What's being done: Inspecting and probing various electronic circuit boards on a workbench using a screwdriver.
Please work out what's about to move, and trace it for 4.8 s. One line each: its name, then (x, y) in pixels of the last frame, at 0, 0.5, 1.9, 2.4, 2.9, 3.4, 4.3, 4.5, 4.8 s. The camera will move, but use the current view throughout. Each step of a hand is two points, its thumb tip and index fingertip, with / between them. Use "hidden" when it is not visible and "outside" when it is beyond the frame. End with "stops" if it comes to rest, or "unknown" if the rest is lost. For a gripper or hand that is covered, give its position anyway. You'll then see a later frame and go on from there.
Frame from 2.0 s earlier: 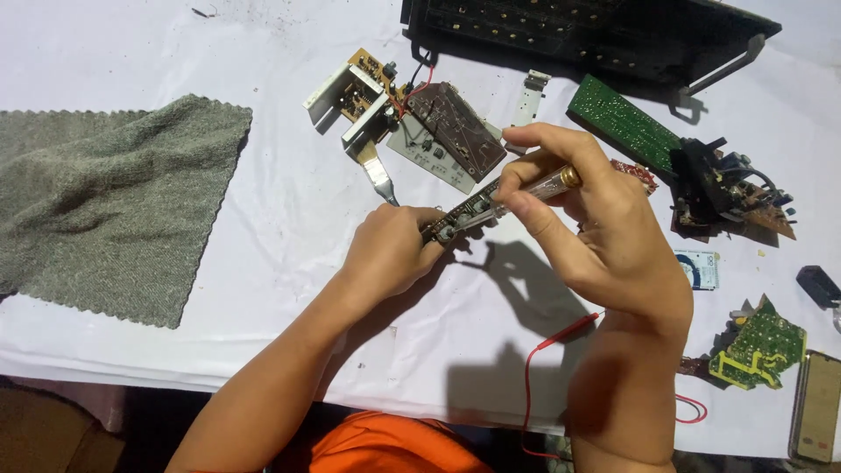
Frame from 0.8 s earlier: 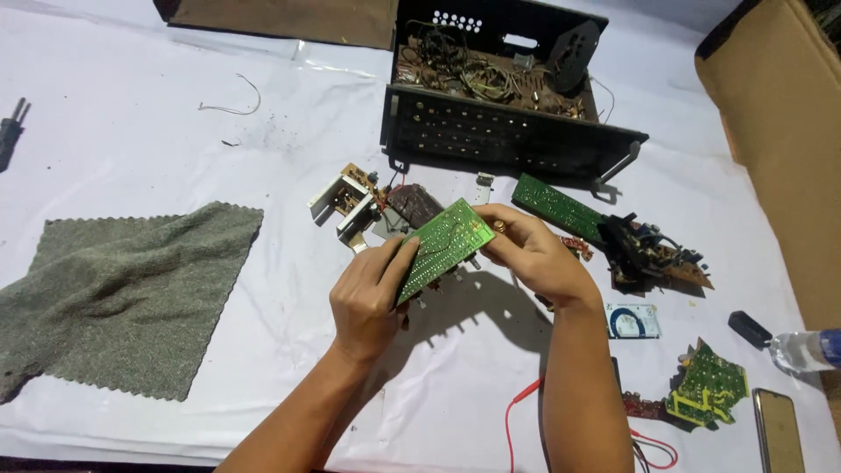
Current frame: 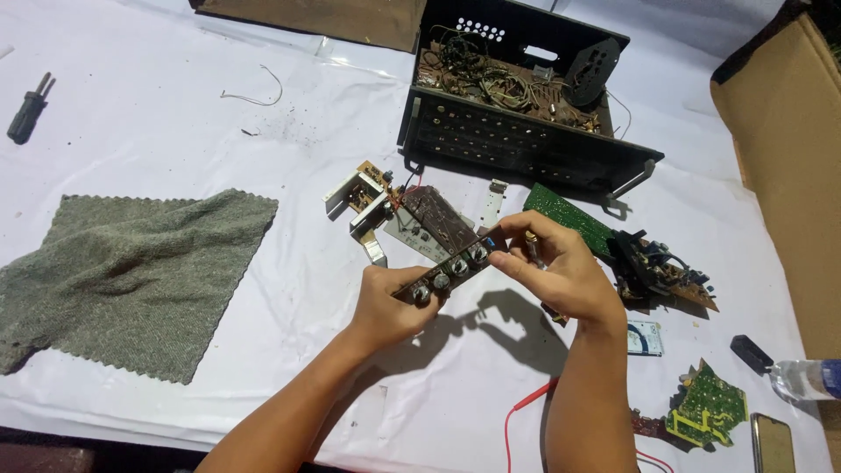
green circuit board with a row of potentiometers: (448, 272) (462, 300) (460, 313) (459, 314) (457, 301) stops
clear-handled tester screwdriver with brass cap: (534, 250) hidden hidden hidden hidden (494, 293) (494, 277) stops
left hand: (435, 292)/(444, 286) (441, 315)/(455, 297) (462, 327)/(455, 313) (454, 329)/(449, 314) (458, 318)/(454, 299) (452, 308)/(468, 282) stops
right hand: (497, 259)/(495, 236) (475, 294)/(463, 279) (468, 309)/(469, 313) (470, 310)/(469, 312) (467, 323)/(462, 318) (470, 311)/(468, 311) (470, 294)/(465, 282) (468, 293)/(467, 286) (468, 297)/(470, 294)

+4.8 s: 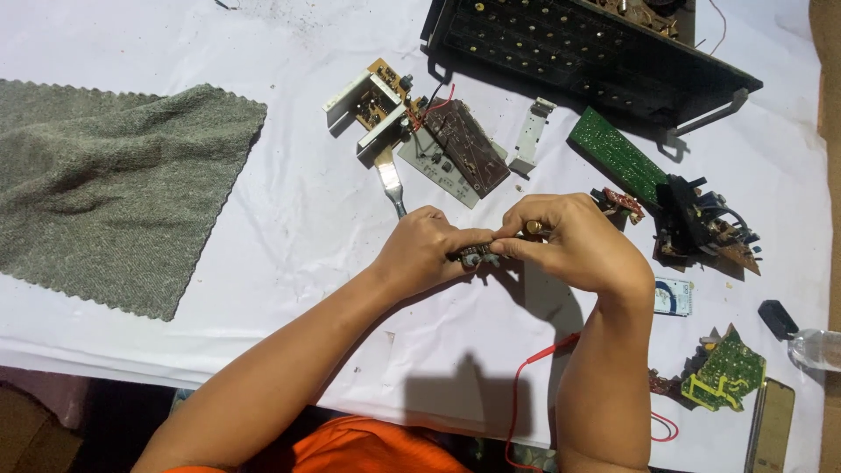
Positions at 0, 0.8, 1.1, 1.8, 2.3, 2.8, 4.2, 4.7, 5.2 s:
left hand: (476, 262)/(494, 234) (476, 266)/(474, 249) (481, 267)/(475, 251) (481, 270)/(479, 255) (484, 269)/(478, 255) (483, 268)/(477, 256) (482, 259)/(475, 252) (479, 253)/(460, 258) (482, 258)/(464, 260)
right hand: (498, 248)/(501, 245) (497, 249)/(499, 244) (497, 249)/(502, 246) (501, 256)/(504, 255) (497, 251)/(501, 247) (499, 252)/(504, 249) (485, 259)/(489, 255) (488, 257)/(488, 247) (530, 255)/(508, 241)

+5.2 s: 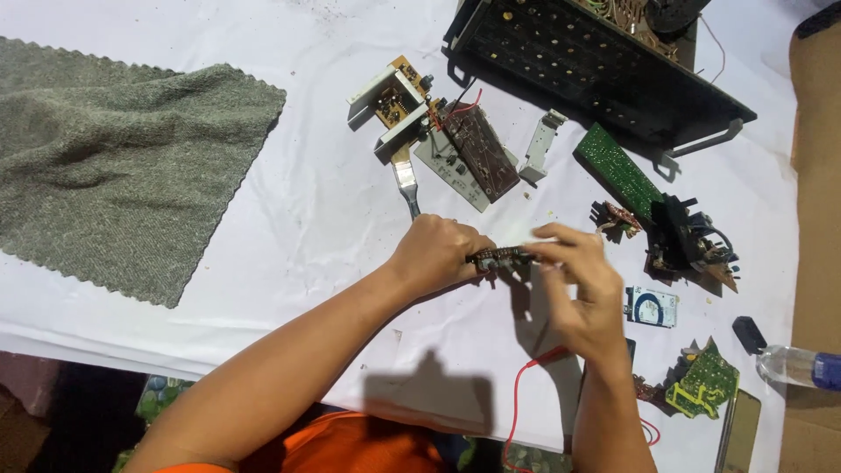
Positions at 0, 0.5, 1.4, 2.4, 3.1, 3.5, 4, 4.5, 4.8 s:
clear-handled tester screwdriver with brass cap: hidden (556, 256) (574, 258) (634, 275) (530, 290) (528, 299) (525, 301) (534, 287) (532, 284)
right hand: (547, 262)/(528, 247) (650, 240)/(608, 250) (550, 241)/(545, 261) (600, 246)/(580, 263) (500, 264)/(507, 265) (502, 270)/(508, 275) (501, 266)/(506, 274) (499, 261)/(505, 252) (497, 259)/(507, 245)

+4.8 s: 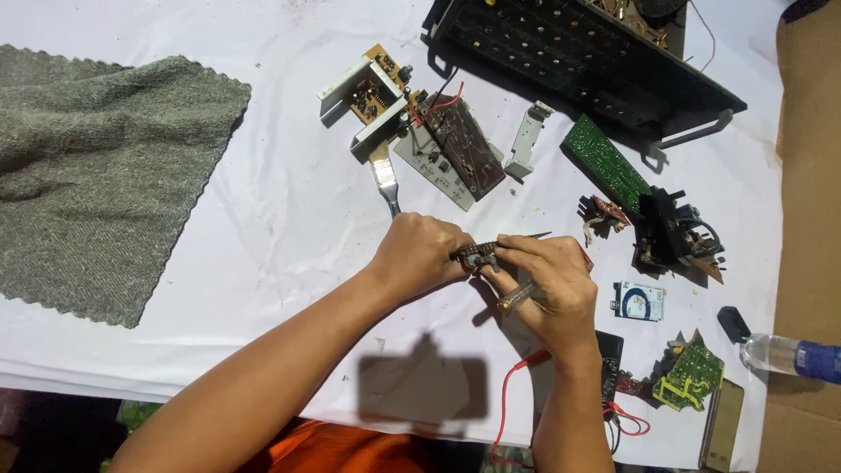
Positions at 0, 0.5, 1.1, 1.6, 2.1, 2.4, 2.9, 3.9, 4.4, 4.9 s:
clear-handled tester screwdriver with brass cap: (522, 293) (519, 289) (504, 311) (512, 305) (520, 298) (521, 291) (523, 284) (517, 296) stops
right hand: (485, 266)/(496, 253) (488, 268)/(495, 256) (489, 258)/(490, 266) (491, 258)/(495, 263) (492, 264)/(498, 258) (491, 265)/(497, 258) (492, 263)/(497, 258) (493, 267)/(504, 272) stops

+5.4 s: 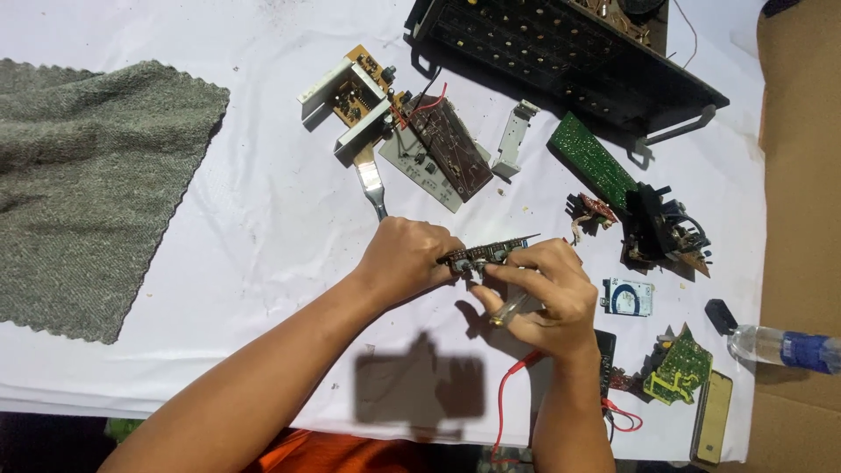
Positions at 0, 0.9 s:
clear-handled tester screwdriver with brass cap: (513, 306) (563, 240)
left hand: (470, 269)/(453, 259) (463, 252)/(449, 251)
right hand: (479, 284)/(489, 274) (565, 251)/(574, 237)

